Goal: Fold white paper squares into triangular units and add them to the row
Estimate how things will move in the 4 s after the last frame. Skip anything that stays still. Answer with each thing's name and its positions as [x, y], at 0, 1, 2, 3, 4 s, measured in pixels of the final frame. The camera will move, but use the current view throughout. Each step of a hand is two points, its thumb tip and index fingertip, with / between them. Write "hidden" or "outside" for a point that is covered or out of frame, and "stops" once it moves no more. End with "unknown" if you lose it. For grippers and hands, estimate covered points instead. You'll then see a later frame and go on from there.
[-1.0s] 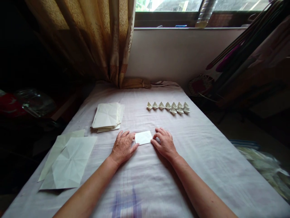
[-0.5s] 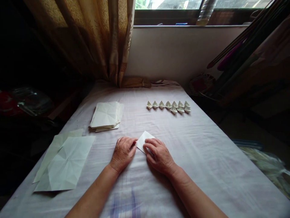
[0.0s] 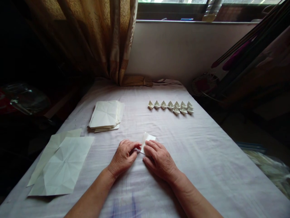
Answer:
small folded white paper: [147, 143] [145, 144] [145, 148] [146, 149] [145, 147]
left hand: [135, 150]/[141, 147] [139, 152]/[143, 152] [142, 149]/[141, 142] [143, 153]/[145, 147] [147, 158]/[151, 152]
right hand: [145, 157]/[143, 150] [145, 155]/[143, 152] [151, 148]/[153, 153] [151, 147]/[156, 154] [150, 145]/[154, 151]

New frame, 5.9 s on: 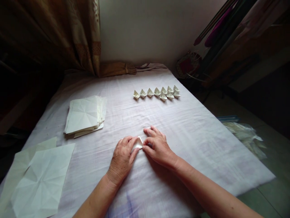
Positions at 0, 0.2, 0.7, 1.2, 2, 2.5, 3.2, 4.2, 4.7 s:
left hand: [137, 147]/[139, 138] [137, 147]/[139, 138] [137, 148]/[138, 138] [137, 148]/[140, 142] [135, 147]/[136, 139] [135, 148]/[135, 144] [132, 145]/[132, 148] [135, 149]/[138, 146] [135, 149]/[137, 146]
right hand: [144, 147]/[144, 148] [144, 146]/[145, 148] [146, 146]/[144, 145] [146, 147]/[142, 141] [143, 143]/[143, 141] [141, 145]/[139, 143] [139, 142]/[138, 146] [145, 139]/[142, 138] [143, 143]/[145, 145]

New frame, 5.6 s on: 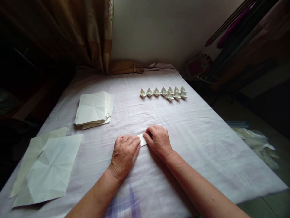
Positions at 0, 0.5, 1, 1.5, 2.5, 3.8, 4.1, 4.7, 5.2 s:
small folded white paper: [142, 140] [142, 139] [139, 140] [138, 141] [138, 136] [138, 135] stops
left hand: [139, 144]/[142, 142] [139, 144]/[142, 141] [137, 156]/[140, 147] [128, 156]/[133, 150] [129, 138]/[136, 138] [135, 144]/[138, 140] [136, 142]/[138, 141] [135, 140]/[134, 141] [134, 139]/[135, 138]
right hand: [145, 133]/[147, 135] [144, 141]/[146, 138] [145, 141]/[146, 139] [145, 141]/[146, 139] [147, 142]/[143, 138] [143, 142]/[141, 139] [143, 141]/[141, 140] [142, 139]/[143, 140] [147, 140]/[142, 139]

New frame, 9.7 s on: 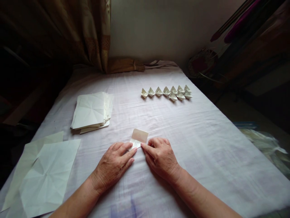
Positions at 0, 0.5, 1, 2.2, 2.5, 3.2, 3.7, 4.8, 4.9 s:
small folded white paper: [139, 139] [138, 140] [138, 140] [136, 146] stops
left hand: [132, 158]/[137, 150] [128, 162]/[133, 153] [132, 159]/[135, 154] [132, 159]/[138, 154] [133, 160]/[138, 154] [130, 160]/[139, 153] [131, 161]/[140, 155] stops
right hand: [145, 150]/[141, 146] [146, 150]/[141, 146] [143, 152]/[139, 150] [144, 154]/[143, 153] [144, 153]/[138, 150] [139, 145]/[142, 145] [138, 145]/[142, 145] [143, 152]/[141, 151] [143, 152]/[141, 151]

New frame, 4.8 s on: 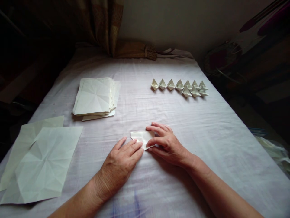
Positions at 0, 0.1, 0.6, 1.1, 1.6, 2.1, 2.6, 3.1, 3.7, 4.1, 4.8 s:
left hand: [138, 157]/[145, 151] [138, 156]/[145, 151] [138, 156]/[146, 150] [138, 156]/[145, 149] [140, 156]/[147, 149] [141, 156]/[147, 149] [141, 157]/[147, 150] [140, 157]/[147, 149] [136, 150]/[145, 145] [139, 156]/[149, 149] [142, 146]/[145, 144]
right hand: [149, 148]/[147, 146] [150, 148]/[147, 146] [148, 139]/[150, 142] [146, 139]/[149, 141] [146, 139]/[148, 141] [147, 138]/[147, 135] [149, 138]/[149, 132] [148, 139]/[150, 129] [152, 133]/[152, 128] [152, 133]/[151, 129] [152, 135]/[150, 132]

